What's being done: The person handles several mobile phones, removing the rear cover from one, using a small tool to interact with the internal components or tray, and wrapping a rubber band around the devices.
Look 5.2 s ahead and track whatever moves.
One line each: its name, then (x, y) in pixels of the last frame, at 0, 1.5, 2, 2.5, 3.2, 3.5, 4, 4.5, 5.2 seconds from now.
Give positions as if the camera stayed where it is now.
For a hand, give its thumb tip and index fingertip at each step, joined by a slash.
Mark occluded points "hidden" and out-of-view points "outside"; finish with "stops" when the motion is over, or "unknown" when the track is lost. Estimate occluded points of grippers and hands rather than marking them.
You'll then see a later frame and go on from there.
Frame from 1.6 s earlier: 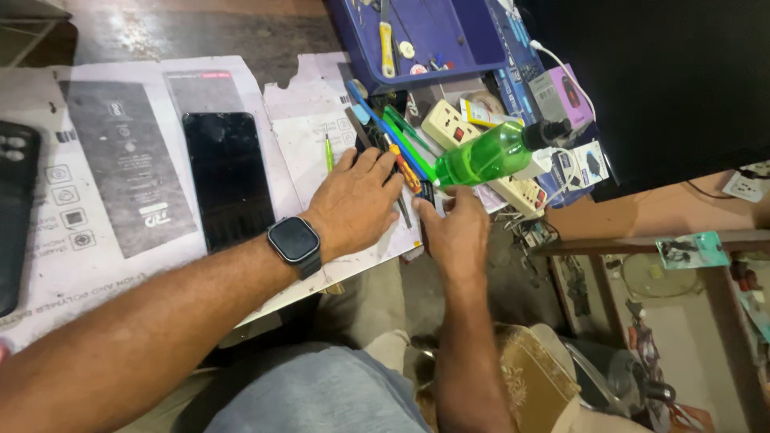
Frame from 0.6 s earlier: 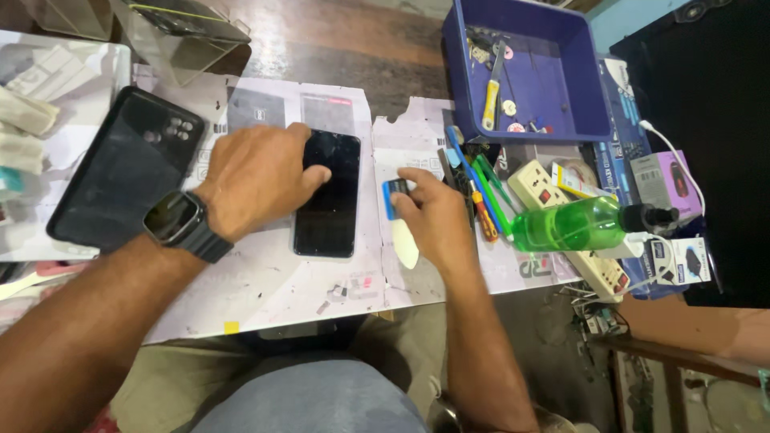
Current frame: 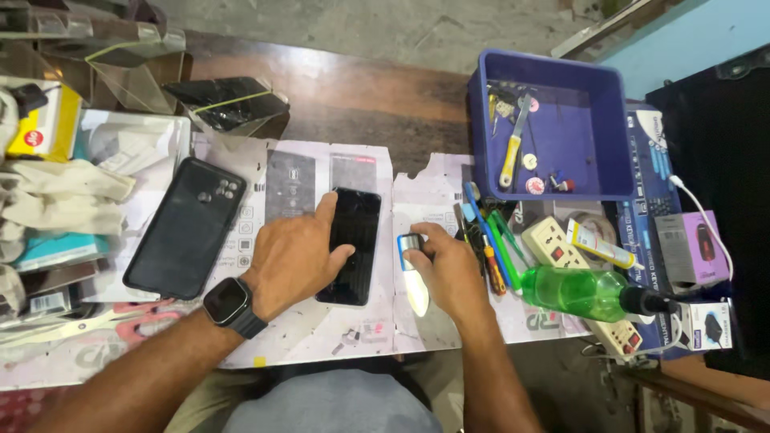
pry blade with blue and black handle: (411, 260) (410, 262) (410, 262) (410, 262) (414, 261) (427, 266) stops
left hand: (346, 253)/(325, 196) (322, 251)/(297, 202) (323, 242)/(295, 188) (321, 248)/(294, 199) (320, 257)/(306, 209) (326, 257)/(311, 205) (339, 282)/(322, 236) (358, 257)/(339, 204) (366, 269)/(328, 182)
right hand: (409, 255)/(416, 230) (432, 303)/(451, 266) unknown

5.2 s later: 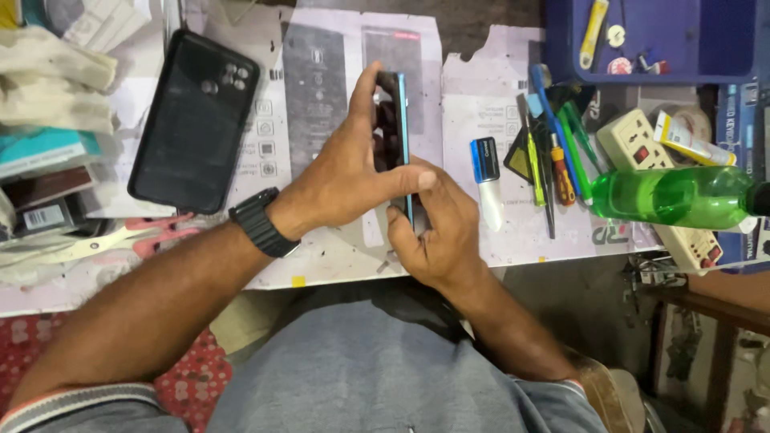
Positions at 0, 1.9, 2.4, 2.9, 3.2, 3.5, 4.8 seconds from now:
blue smartphone: (396, 144) (430, 222) stops
metal tool and ejector pin on orange cord: hidden hidden (447, 268) (618, 318) (595, 307) (527, 261) (476, 215)
right hand: (398, 212)/(404, 168) (423, 281)/(438, 256) (457, 286)/(456, 278) (725, 422)/(742, 382) (685, 284)/(716, 124) (601, 190)/(615, 62) (495, 196)/(497, 174)

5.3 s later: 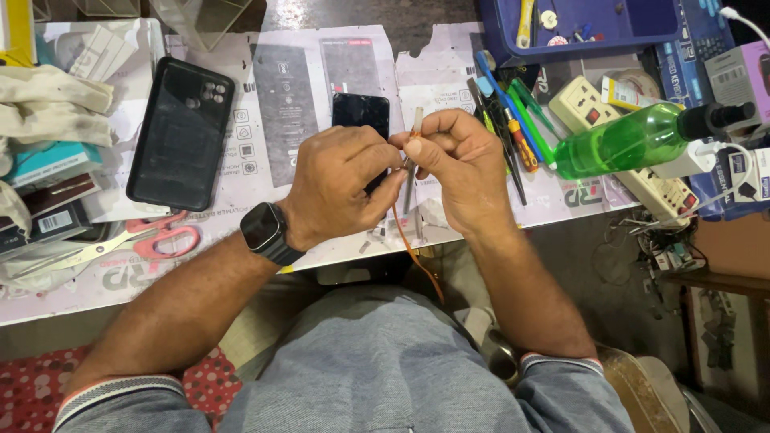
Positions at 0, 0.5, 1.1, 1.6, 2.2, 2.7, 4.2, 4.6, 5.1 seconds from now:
blue smartphone: (362, 120) (362, 120) (362, 120) (352, 154) (349, 139) (347, 134) (350, 126) (343, 137) (358, 137)
metal tool and ejector pin on orange cord: (409, 168) (403, 163) (396, 170) (436, 182) (431, 181) (424, 145) (408, 130) (423, 129) (411, 127)
left hand: (402, 172)/(394, 164) (381, 160)/(374, 160) (381, 158)/(376, 167) (375, 160)/(310, 98) (361, 131)/(337, 105) (353, 102)/(369, 113) (351, 102)/(373, 98) (374, 132)/(361, 76) (392, 164)/(366, 66)
right hand: (415, 143)/(418, 134) (407, 166)/(406, 136) (405, 176)/(405, 157) (448, 174)/(438, 161) (439, 174)/(433, 160) (433, 147)/(437, 127) (419, 127)/(423, 111) (437, 109)/(435, 97) (412, 124)/(417, 106)

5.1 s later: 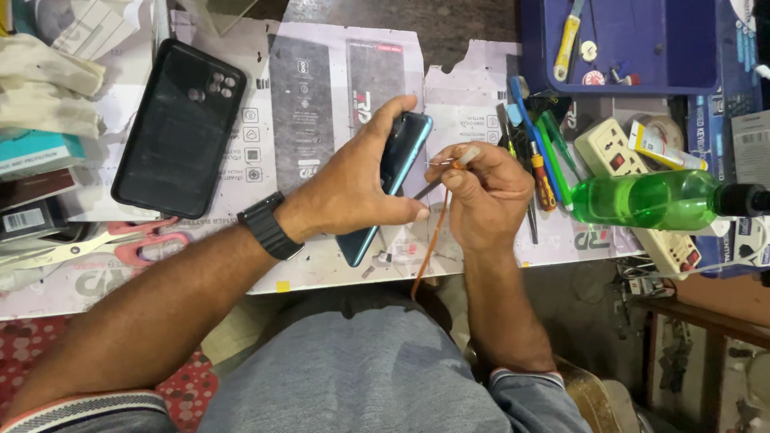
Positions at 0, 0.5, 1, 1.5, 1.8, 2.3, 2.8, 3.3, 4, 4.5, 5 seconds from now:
blue smartphone: (390, 183) (391, 183) (391, 184) (391, 184) (390, 184) (391, 183) (390, 182) (364, 162) (397, 155) (399, 159) (399, 164)
metal tool and ejector pin on orange cord: (448, 177) (445, 171) (443, 171) (443, 169) (447, 162) (445, 161) (454, 157) (488, 190) (512, 216) stops
left hand: (420, 214)/(407, 96) (423, 210)/(404, 95) (424, 210)/(405, 95) (421, 206)/(401, 96) (421, 204)/(399, 95) (420, 203)/(399, 97) (417, 199)/(399, 96) (371, 157)/(391, 84) (352, 96)/(367, 93) (360, 103)/(367, 90) (361, 97)/(357, 86)
right hand: (450, 173)/(459, 155) (438, 170)/(451, 155) (437, 170)/(449, 154) (427, 167)/(444, 149) (430, 165)/(444, 148) (428, 166)/(442, 151) (445, 165)/(456, 154) (463, 196)/(474, 169) (405, 185)/(403, 157) stops

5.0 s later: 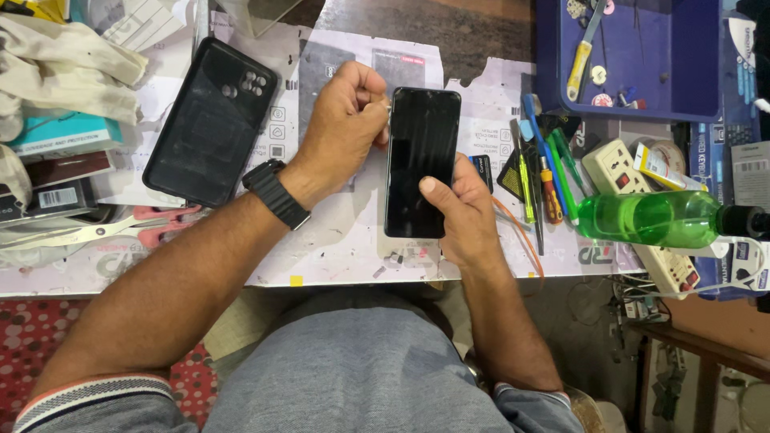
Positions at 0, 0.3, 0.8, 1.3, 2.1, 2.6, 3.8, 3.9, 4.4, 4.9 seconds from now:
blue smartphone: (422, 162) (430, 160) (428, 159) (433, 158) (433, 159) (433, 160) (432, 155) (427, 159) (428, 163) (427, 195)
SIM card tray: hidden hidden (396, 109) (397, 108) (395, 110) (395, 111) (273, 64) (232, 113) (222, 137) (233, 144)
left hand: (389, 100)/(386, 90) (382, 93)/(391, 104) (392, 102)/(391, 115) (382, 97)/(389, 110) (390, 103)/(383, 116) (388, 103)/(379, 117) (277, 102)/(269, 96) (224, 107)/(217, 104) (188, 115)/(176, 113) (407, 158)/(420, 100)
right hand: (427, 182)/(421, 155) (435, 180)/(428, 151) (433, 179)/(426, 150) (440, 176)/(434, 147) (440, 175)/(436, 148) (441, 175)/(438, 147) (439, 174)/(433, 143) (436, 176)/(430, 144) (436, 180)/(432, 150) (460, 210)/(419, 176)

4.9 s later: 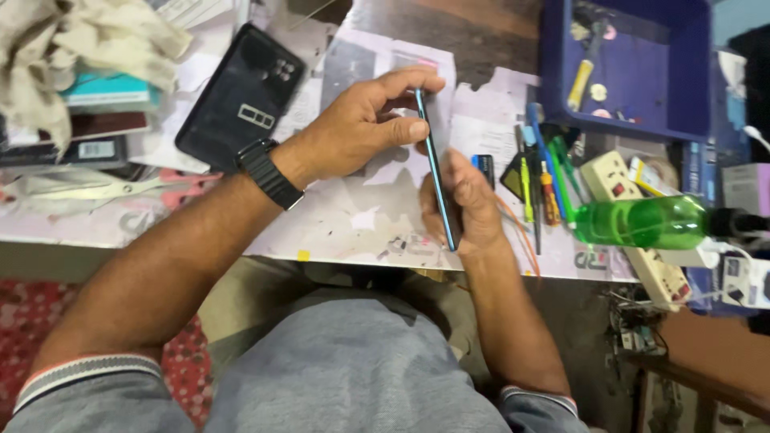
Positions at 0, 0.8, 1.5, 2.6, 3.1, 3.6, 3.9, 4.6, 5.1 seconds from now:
blue smartphone: (437, 168) (430, 164) (433, 150) (445, 154) (452, 150) (450, 144) (454, 152) (458, 172) (440, 134)
left hand: (423, 127)/(436, 80) (406, 119)/(433, 93) (400, 131)/(437, 93) (418, 111)/(431, 89) (411, 107)/(432, 77) (414, 111)/(427, 78) (421, 122)/(431, 84) (424, 151)/(438, 110) (398, 115)/(425, 81)
right hand: (466, 184)/(430, 157) (418, 201)/(436, 124) (414, 199)/(448, 107) (491, 154)/(410, 142) (502, 146)/(421, 133) (500, 162)/(422, 139) (499, 175)/(422, 137) (507, 200)/(423, 152) (414, 183)/(447, 111)

